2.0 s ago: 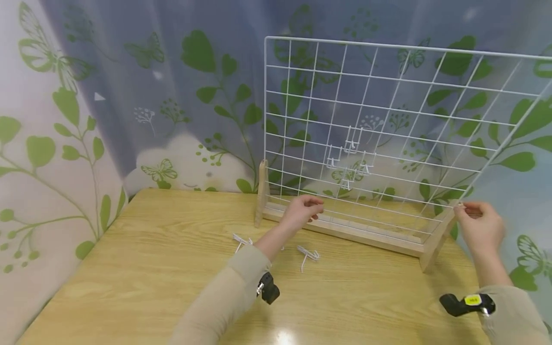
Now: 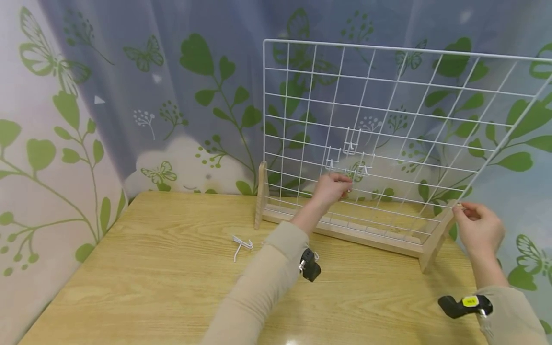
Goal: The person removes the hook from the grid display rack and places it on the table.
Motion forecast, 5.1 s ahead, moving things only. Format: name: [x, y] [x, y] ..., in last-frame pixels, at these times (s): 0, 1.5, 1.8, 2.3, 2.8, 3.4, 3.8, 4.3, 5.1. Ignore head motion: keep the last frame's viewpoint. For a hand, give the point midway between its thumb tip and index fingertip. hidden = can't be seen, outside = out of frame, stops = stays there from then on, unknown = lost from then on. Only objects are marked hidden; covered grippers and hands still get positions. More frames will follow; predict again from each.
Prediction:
white wire hook: [348, 184] [352, 187] [338, 196] [316, 205] [290, 219] [270, 240] [258, 249] [254, 256] [255, 257]
left hand: [349, 183] [347, 193] [336, 199] [312, 211] [290, 226] [270, 245] [260, 252] [254, 258] [255, 260]

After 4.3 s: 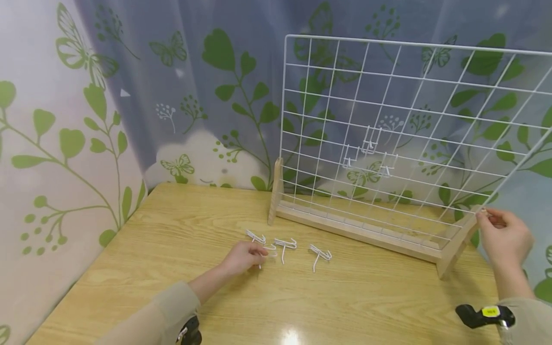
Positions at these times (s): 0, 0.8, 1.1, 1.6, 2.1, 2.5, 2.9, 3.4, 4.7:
left hand: [267, 253] [268, 255] [268, 255] [267, 254] [271, 251] [276, 242] [284, 229] [301, 211] [335, 172]

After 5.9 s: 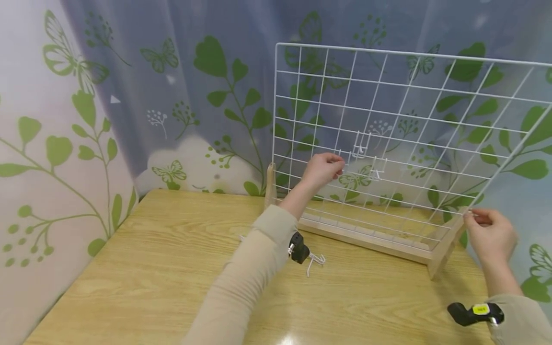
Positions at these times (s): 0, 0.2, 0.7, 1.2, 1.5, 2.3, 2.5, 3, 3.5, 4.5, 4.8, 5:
white wire hook: [343, 162] [345, 161] [347, 163] [347, 160] [338, 162] [318, 182] [314, 185] [308, 199] [298, 218] [293, 251] [294, 256] [294, 260]
left hand: [340, 163] [341, 164] [344, 165] [343, 162] [335, 163] [315, 185] [312, 188] [303, 202] [296, 219] [291, 250] [292, 256] [293, 261]

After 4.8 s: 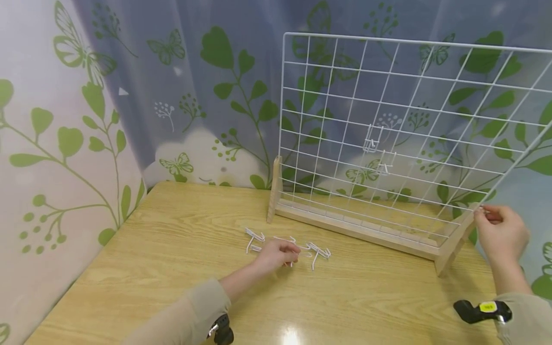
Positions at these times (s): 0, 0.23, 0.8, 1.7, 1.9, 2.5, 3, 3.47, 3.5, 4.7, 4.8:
white wire hook: [299, 250] [299, 254] [300, 260] stops
left hand: [297, 250] [298, 254] [298, 259] [298, 260] [298, 261] [297, 260] [300, 240] [306, 224] [307, 223] [331, 183] [332, 181]

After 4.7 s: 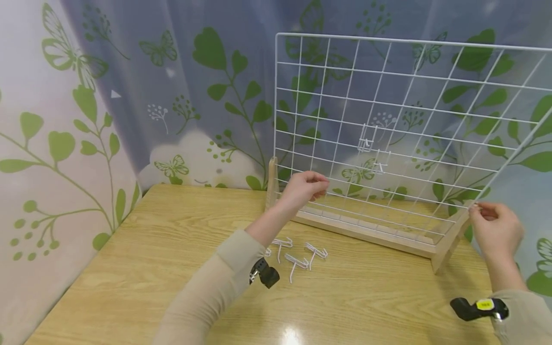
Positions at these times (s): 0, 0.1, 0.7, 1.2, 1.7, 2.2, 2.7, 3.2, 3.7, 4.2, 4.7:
white wire hook: [366, 142] [366, 142] [366, 142] [366, 142] [367, 140] [371, 140] [370, 137] [378, 138] [367, 147] [350, 162] [338, 179]
left hand: [326, 183] [328, 181] [336, 168] [355, 148] [362, 141] [368, 141] [369, 139] [376, 141] [364, 151] [349, 165] [335, 182]

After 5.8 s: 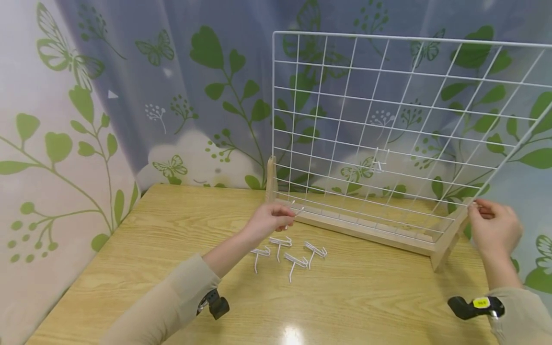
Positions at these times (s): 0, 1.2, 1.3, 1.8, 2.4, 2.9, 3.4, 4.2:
white wire hook: [293, 215] [276, 250] [276, 252] [276, 261] [276, 269] stops
left hand: [294, 216] [278, 252] [278, 254] [277, 261] [277, 266] [277, 267] [279, 265] [298, 239]

